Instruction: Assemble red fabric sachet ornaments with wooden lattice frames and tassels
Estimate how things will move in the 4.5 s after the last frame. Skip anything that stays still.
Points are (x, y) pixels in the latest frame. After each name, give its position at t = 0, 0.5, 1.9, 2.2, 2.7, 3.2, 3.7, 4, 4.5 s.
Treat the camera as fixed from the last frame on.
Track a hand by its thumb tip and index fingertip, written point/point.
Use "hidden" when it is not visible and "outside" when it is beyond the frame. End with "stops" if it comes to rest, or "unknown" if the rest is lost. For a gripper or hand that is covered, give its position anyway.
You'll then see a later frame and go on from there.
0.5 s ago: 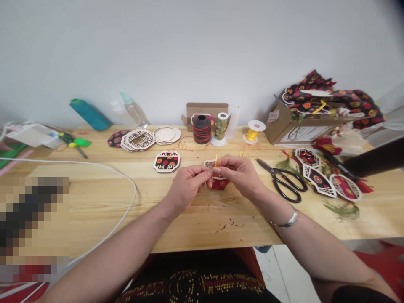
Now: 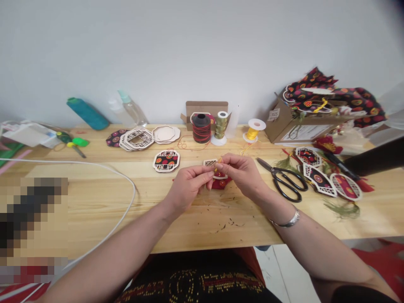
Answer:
fan-shaped wooden lattice frame: (213, 167) (213, 167) (213, 167) (213, 167) (213, 167) (213, 167) (211, 167) (211, 164) (213, 154)
short yellow cord: (217, 168) (216, 167) (216, 167) (206, 156) (202, 156) (203, 157) (201, 157) (201, 156) (206, 158)
left hand: (216, 172)/(220, 173) (217, 172)/(221, 173) (214, 171)/(217, 172) (206, 162)/(207, 163) (205, 160)/(205, 164) (204, 162)/(204, 166) (203, 161)/(203, 164) (203, 160)/(202, 163) (207, 164)/(206, 166)
right hand: (215, 165)/(220, 171) (217, 166)/(220, 173) (221, 163)/(221, 169) (241, 141)/(238, 146) (230, 157)/(222, 157) (232, 154)/(229, 158) (217, 178)/(216, 178) (219, 172)/(219, 177) (227, 156)/(226, 160)

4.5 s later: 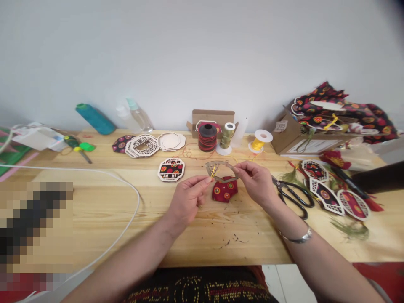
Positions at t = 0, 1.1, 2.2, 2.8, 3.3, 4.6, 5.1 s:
fan-shaped wooden lattice frame: (221, 169) (215, 174) (207, 177) (208, 180) (212, 181) (242, 194) (222, 194)
short yellow cord: (213, 172) (217, 175) (214, 180) (217, 182) (220, 182) (229, 183) (220, 175)
left hand: (214, 179)/(212, 180) (218, 182)/(216, 183) (214, 177)/(213, 179) (218, 181)/(215, 186) (223, 186)/(224, 187) (214, 189)/(216, 174) (220, 179)/(225, 173)
right hand: (234, 169)/(233, 172) (230, 173)/(227, 177) (221, 183)/(219, 184) (219, 183)/(217, 182) (221, 187)/(221, 183) (231, 183)/(231, 185) (218, 173)/(220, 174)

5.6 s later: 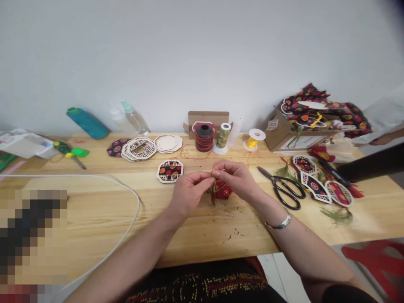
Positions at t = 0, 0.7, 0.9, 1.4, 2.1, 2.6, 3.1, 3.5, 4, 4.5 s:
fan-shaped wooden lattice frame: (213, 194) (215, 183) (217, 188) (216, 194) (216, 192) (216, 192) (217, 192) (217, 193) (215, 190) (215, 190)
right hand: (212, 172)/(215, 177) (232, 165)/(218, 169) (224, 169)/(216, 170) (214, 179)/(215, 176) (215, 176)/(219, 177) (215, 173)/(219, 178) (214, 178)/(215, 174) (216, 180)/(218, 179) (216, 175)/(220, 179) (216, 175)/(217, 179)

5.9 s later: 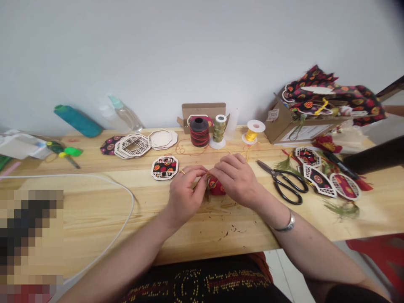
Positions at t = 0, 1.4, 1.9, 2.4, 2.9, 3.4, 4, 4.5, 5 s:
left hand: (204, 176)/(209, 176) (205, 175)/(209, 174) (206, 176)/(210, 175) (207, 176)/(209, 180) (206, 176)/(206, 177) (206, 172)/(206, 172) (209, 175)/(210, 177) (209, 174)/(211, 177) (215, 176)/(213, 169)

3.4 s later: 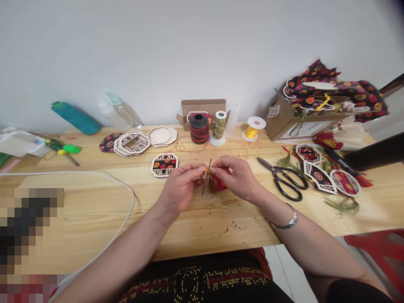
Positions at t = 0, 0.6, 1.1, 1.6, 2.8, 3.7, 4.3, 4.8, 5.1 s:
fan-shaped wooden lattice frame: (206, 179) (207, 183) (208, 186) (211, 185) (211, 193) (212, 184) (207, 189) (209, 192) (211, 188)
left hand: (206, 169)/(206, 169) (209, 172)/(210, 173) (209, 171)/(211, 174) (215, 173)/(213, 165) (214, 178)/(216, 180) (210, 174)/(212, 175) (211, 175)/(215, 175) stops
right hand: (212, 169)/(210, 174) (211, 169)/(207, 174) (212, 169)/(211, 174) (212, 167)/(211, 171) (212, 168)/(212, 173) (216, 159)/(214, 166) (209, 171)/(212, 173) (210, 176)/(211, 174) (209, 175)/(214, 175)

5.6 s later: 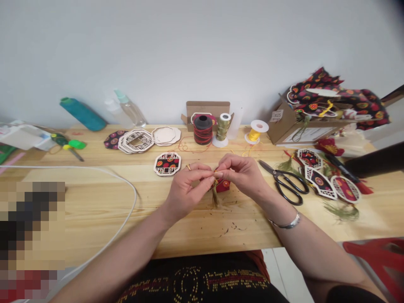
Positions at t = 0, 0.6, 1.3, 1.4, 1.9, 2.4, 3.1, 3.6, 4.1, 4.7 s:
fan-shaped wooden lattice frame: (215, 192) (215, 185) (214, 189) (214, 189) (212, 186) stops
left hand: (213, 179)/(220, 178) (213, 177)/(219, 175) (211, 178)/(216, 179) (211, 178)/(216, 179) (209, 176)/(214, 176) (210, 176)/(215, 177) (207, 173)/(212, 175) (209, 173)/(214, 176) stops
right hand: (213, 174)/(220, 176) (214, 174)/(220, 176) (213, 173)/(219, 178) (213, 173)/(219, 178) (213, 171)/(216, 176) (212, 171)/(217, 177) (220, 173)/(211, 174) (219, 170)/(214, 173) (217, 171)/(216, 177) (214, 170)/(216, 176)

